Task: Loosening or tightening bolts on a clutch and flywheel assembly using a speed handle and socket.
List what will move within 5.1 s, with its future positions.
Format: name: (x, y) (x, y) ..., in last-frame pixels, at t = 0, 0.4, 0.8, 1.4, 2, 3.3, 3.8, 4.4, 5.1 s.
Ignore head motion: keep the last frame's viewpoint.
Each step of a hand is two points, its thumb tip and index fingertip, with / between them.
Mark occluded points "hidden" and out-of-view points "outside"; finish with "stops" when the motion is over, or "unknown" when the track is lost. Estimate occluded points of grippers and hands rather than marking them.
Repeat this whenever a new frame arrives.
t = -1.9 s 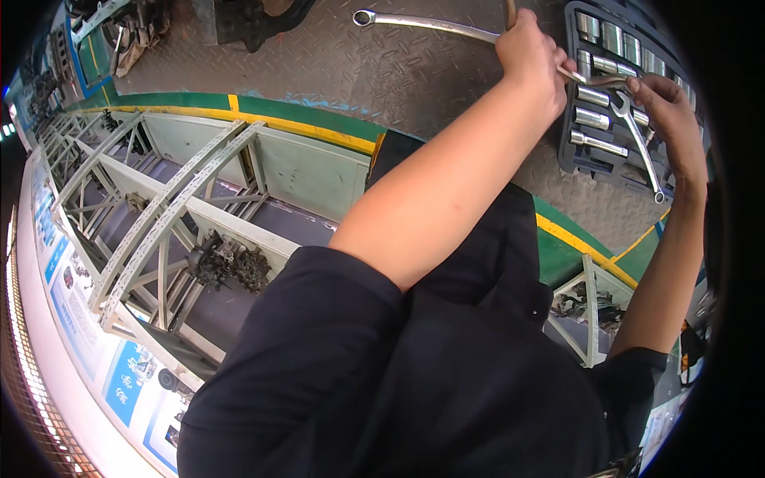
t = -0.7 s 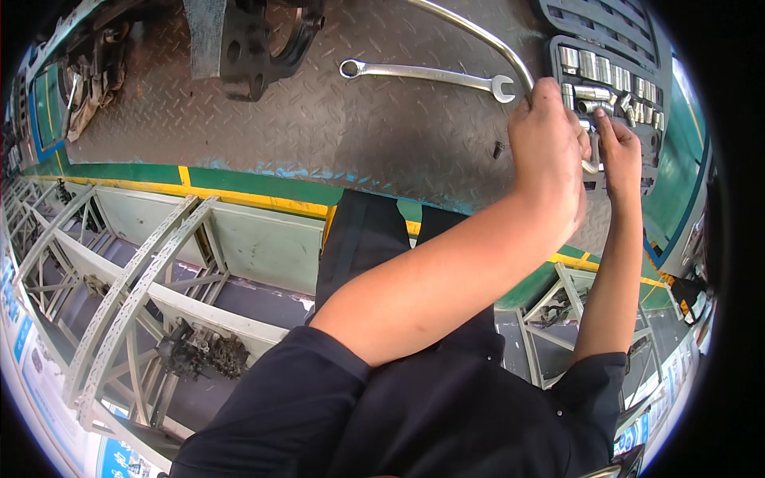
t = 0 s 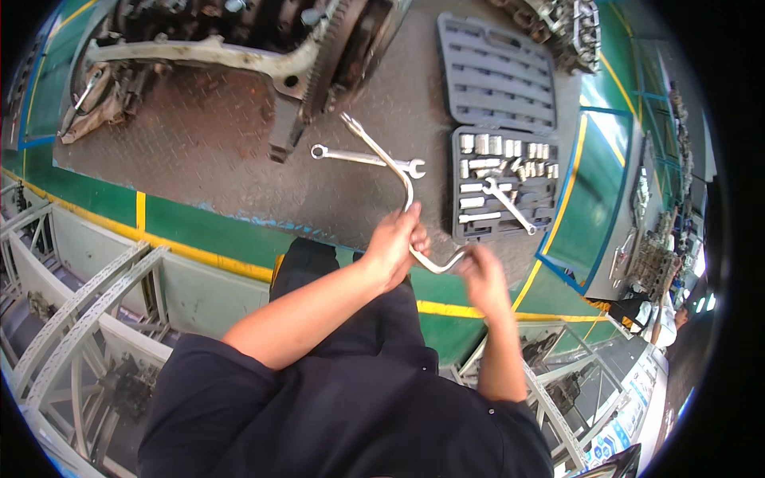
chrome cranked speed handle: (408, 233) (381, 295) (310, 305) (424, 327) (503, 283) (526, 292) (531, 293) (545, 275) (550, 261)
large chrome socket: (351, 123) (317, 192) (259, 255) hidden hidden hidden hidden (576, 230) hidden
small chrome socket: hidden hidden hidden hidden hidden (511, 161) (520, 165) (588, 234) (548, 214)
left hand: (417, 201)/(413, 223) (309, 223)/(332, 215) (230, 225)/(233, 247) (170, 252)/(180, 254) (294, 243)/(291, 237) (513, 159)/(512, 141) (520, 170)/(519, 158) (577, 234)/(595, 211) (546, 220)/(544, 191)
right hand: (460, 257)/(464, 249) (398, 350)/(421, 353) (364, 356)/(380, 352) (463, 355)/(466, 348) (507, 324)/(505, 326) (519, 327)/(517, 339) (524, 325)/(520, 339) (536, 311)/(533, 324) (542, 295)/(541, 307)

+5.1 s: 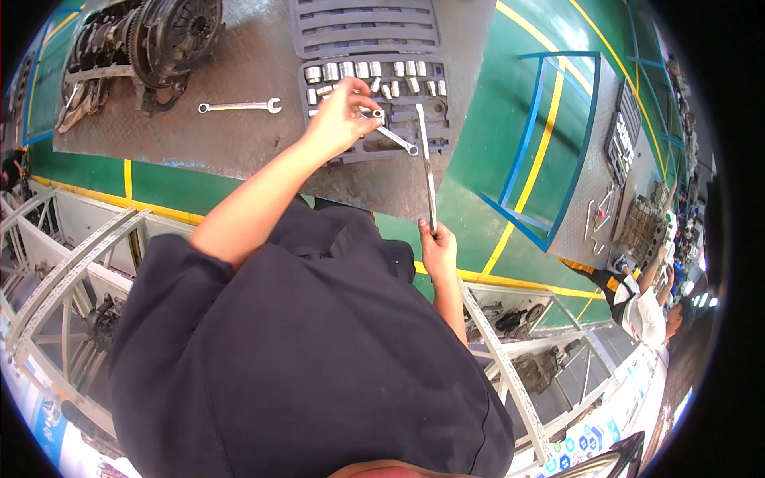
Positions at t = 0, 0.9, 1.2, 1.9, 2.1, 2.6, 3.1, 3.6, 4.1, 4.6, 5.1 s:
chrome cranked speed handle: (429, 179) (421, 170) (381, 170) (361, 174) (366, 178) (388, 193) (432, 236) (440, 242) (443, 240) (440, 236) (437, 212)
small chrome socket: (377, 115) (224, 105) (208, 80) (203, 76) (202, 75) (260, 93) (388, 104) (392, 88) hidden hidden hidden
small chrome socket: hidden hidden hidden hidden hidden hidden hidden hidden hidden (397, 93) (288, 85)
left hand: (378, 122)/(368, 93) (221, 93)/(225, 92) (206, 79)/(208, 78) (211, 73)/(204, 72) (205, 77)/(204, 75) (260, 98)/(264, 83) (387, 106)/(382, 94) (389, 92)/(386, 76) (397, 93)/(400, 73) (399, 96)/(406, 79) (283, 84)/(288, 82)
right hand: (421, 218)/(426, 235) (407, 212)/(410, 232) (371, 212)/(379, 231) (353, 214)/(365, 235) (358, 218)/(367, 236) (379, 230)/(383, 242) (415, 265)/(414, 281) (422, 270)/(419, 286) (423, 269)/(421, 286) (421, 266)/(418, 281) (421, 245)/(420, 262)

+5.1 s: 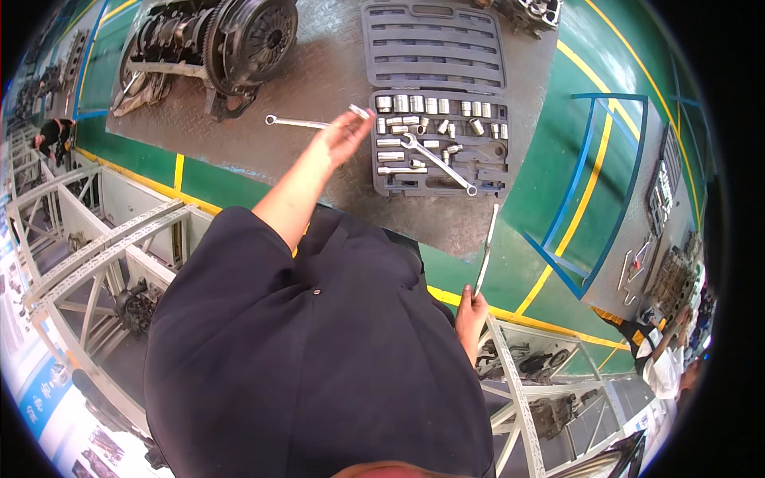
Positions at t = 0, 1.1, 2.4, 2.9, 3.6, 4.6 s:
chrome cranked speed handle: (486, 253) (463, 246) (440, 225) (353, 138) (323, 134) (321, 127)
small chrome socket: (359, 111) (273, 83) (279, 82) (281, 88) (279, 90) (269, 90)
left hand: (354, 109)/(358, 108) (273, 81)/(272, 79) (284, 81)/(279, 83) (275, 89)/(274, 86) (270, 90)/(269, 86) (268, 89)/(275, 84)
right hand: (468, 283)/(463, 299) (447, 277)/(448, 295) (432, 263)/(436, 282) (368, 174)/(385, 179) (351, 165)/(361, 161) (339, 154)/(358, 152)

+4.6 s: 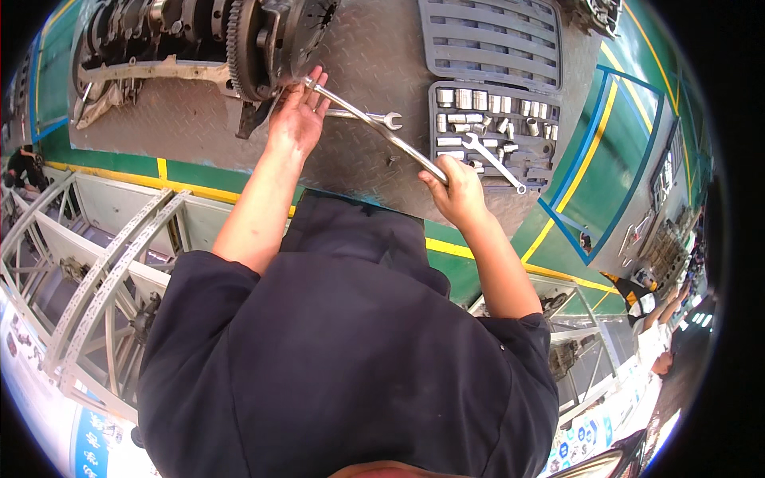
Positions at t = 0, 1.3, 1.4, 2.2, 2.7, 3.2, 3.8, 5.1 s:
chrome cranked speed handle: (388, 135) (409, 101) (412, 101) (394, 137) (394, 155) (394, 147) (394, 135) (539, 324)
left hand: (300, 77)/(306, 68) (347, 85)/(354, 84) (344, 86)/(350, 84) (409, 96)/(396, 100) (396, 101)/(391, 105) (366, 73)/(365, 82) (351, 72)/(342, 87) (539, 121)/(544, 115)
right hand: (417, 174)/(438, 171) (447, 89)/(446, 109) (444, 92)/(441, 112) (406, 148)/(439, 148) (486, 132)/(484, 143) (508, 144)/(497, 151) (476, 148)/(464, 149) (569, 355)/(555, 359)

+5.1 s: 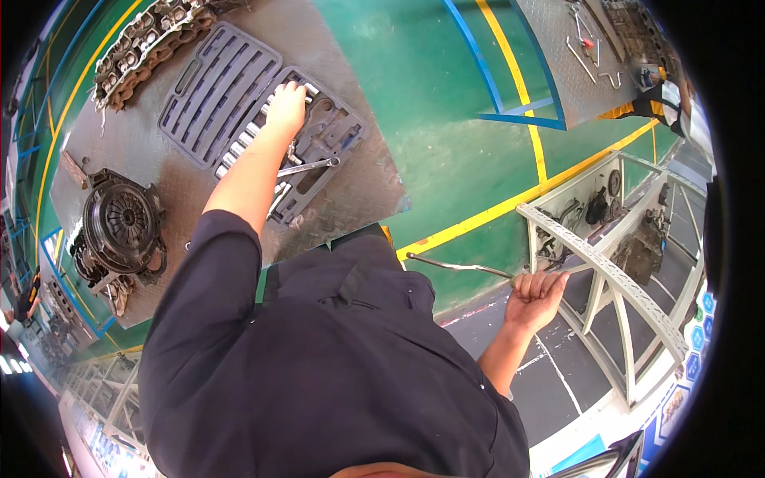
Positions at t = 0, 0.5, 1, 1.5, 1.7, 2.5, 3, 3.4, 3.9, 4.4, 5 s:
chrome cranked speed handle: (478, 268) (437, 193) (317, 182) (253, 248) (256, 253) (212, 296) (256, 246) (233, 240) (215, 239) (224, 230) (227, 224)
short chrome socket: hidden (268, 141) (219, 207) (211, 265) (229, 269) (202, 301) (197, 245) (166, 246) (155, 241) (160, 237) (165, 235)
left hand: (301, 96)/(302, 86) (271, 144)/(271, 130) (209, 205)/(215, 198) (234, 225)/(235, 225) (256, 234)/(262, 234) (231, 266)/(236, 263) (253, 261)/(222, 232) (244, 243)/(232, 244) (222, 241)/(216, 240) (235, 233)/(236, 229) (242, 210)/(238, 216)
right hand: (571, 272)/(547, 294) (570, 206)/(544, 233) (501, 111)/(473, 171) (231, 286)/(252, 303) (196, 297)/(217, 304) (196, 278)/(214, 289) (308, 168)/(304, 190) (268, 164)/(266, 180) (252, 170)/(248, 185) (251, 173)/(248, 180) (254, 161)/(249, 179)

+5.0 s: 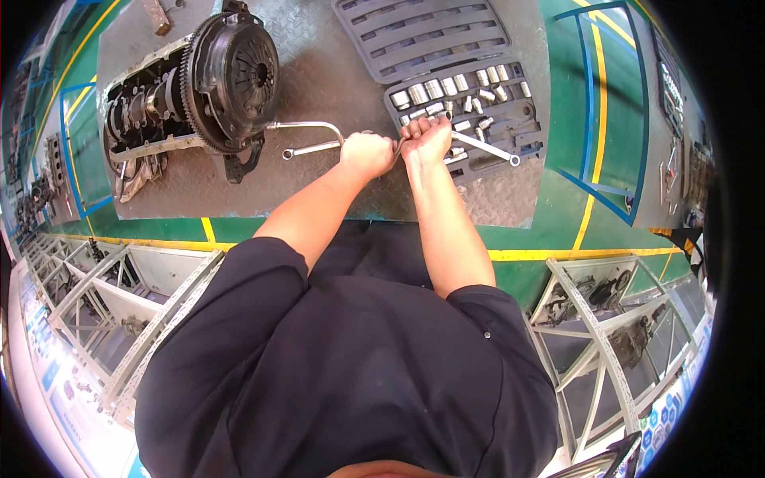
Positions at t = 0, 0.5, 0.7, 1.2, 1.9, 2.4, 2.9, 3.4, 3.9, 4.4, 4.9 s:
chrome cranked speed handle: (368, 153) (376, 124) (376, 116) (373, 100) (356, 148) (376, 119) (356, 146) (370, 131) (358, 110) (369, 103) (376, 99)
left hand: (393, 148)/(379, 152) (400, 118)/(387, 120) (401, 109)/(386, 112) (389, 108)/(384, 103) (388, 152)/(372, 146) (391, 123)/(383, 123) (383, 148)/(371, 144) (385, 130)/(375, 132) (381, 114)/(372, 111) (390, 109)/(387, 105) (389, 103)/(381, 104)
right hand: (444, 110)/(433, 124) (451, 118)/(440, 133) (455, 121)/(441, 139) (455, 114)/(438, 130) (437, 118)/(425, 116) (449, 115)/(439, 137) (433, 123)/(427, 128) (457, 87)/(446, 98) (464, 116)/(452, 129) (460, 125)/(452, 147) (449, 107)/(439, 124)

